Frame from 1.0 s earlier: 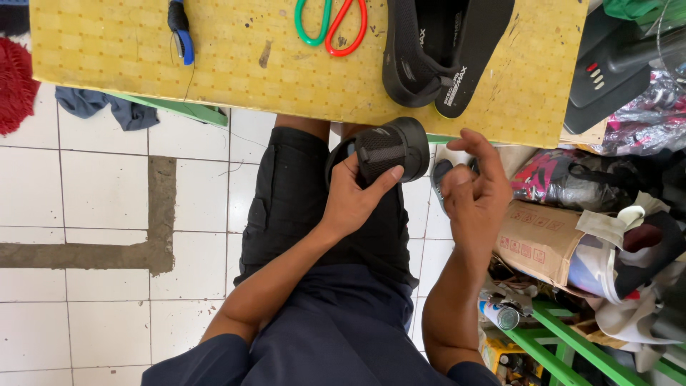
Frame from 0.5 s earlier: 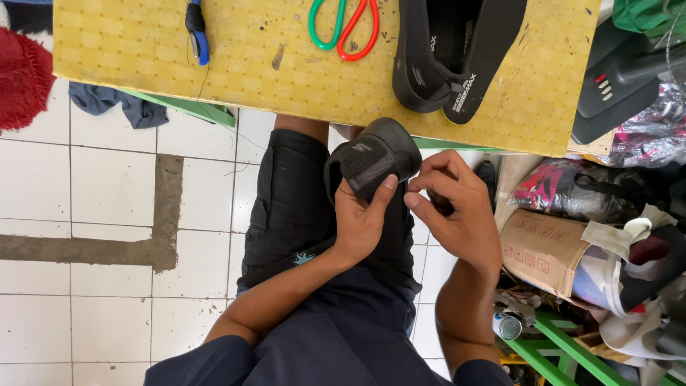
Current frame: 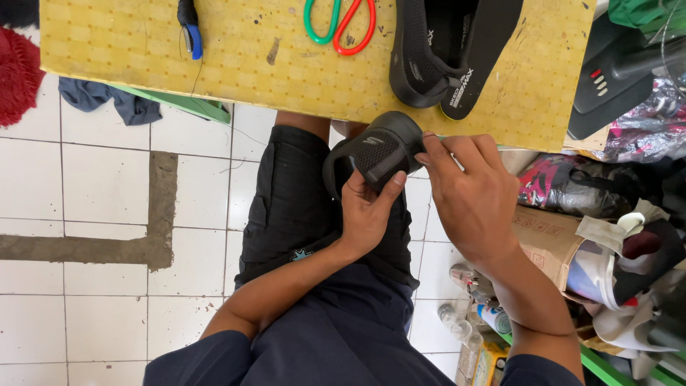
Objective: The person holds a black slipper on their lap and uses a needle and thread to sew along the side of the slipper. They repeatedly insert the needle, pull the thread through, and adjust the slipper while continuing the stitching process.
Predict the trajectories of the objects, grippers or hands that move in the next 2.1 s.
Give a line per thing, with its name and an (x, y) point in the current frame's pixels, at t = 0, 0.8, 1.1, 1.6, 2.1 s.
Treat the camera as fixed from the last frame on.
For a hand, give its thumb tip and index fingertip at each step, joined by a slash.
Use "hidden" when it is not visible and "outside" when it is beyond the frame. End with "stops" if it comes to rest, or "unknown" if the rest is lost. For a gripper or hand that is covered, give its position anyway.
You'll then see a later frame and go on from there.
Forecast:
black slipper: (377, 153) (391, 165) (398, 170) (377, 147) (380, 145)
sewing needle with thread: (456, 162) (453, 184) (458, 212) (456, 253) hidden
left hand: (402, 182)/(397, 161) (403, 192)/(403, 174) (407, 205)/(403, 179) (359, 179)/(362, 147) (371, 153)/(377, 147)
right hand: (423, 153)/(428, 145) (440, 188)/(444, 189) (446, 228)/(452, 229) (446, 266)/(451, 267) (443, 235)/(448, 212)

